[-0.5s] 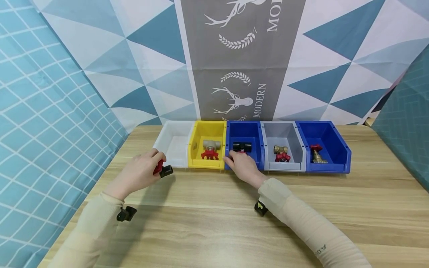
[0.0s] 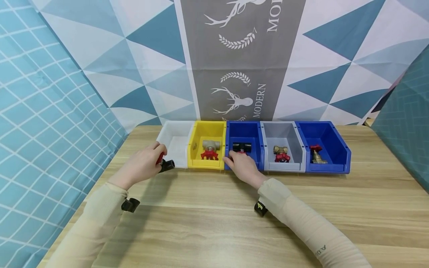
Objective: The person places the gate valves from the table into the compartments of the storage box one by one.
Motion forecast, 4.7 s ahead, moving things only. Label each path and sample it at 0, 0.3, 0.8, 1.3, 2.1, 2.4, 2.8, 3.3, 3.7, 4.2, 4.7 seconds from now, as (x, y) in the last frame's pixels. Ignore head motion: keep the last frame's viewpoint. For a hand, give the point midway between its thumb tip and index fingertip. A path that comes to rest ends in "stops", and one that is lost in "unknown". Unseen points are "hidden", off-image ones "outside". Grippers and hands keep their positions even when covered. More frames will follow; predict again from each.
black gate valve with red handwheel: (166, 165) (164, 162) (167, 155) (167, 151) (170, 154) (173, 154) (175, 155) (179, 156) (181, 156) stops
left hand: (156, 160) (155, 154) (158, 145) (160, 140) (165, 138) (167, 140) (172, 144) (174, 144) (176, 145) (178, 146) (180, 145)

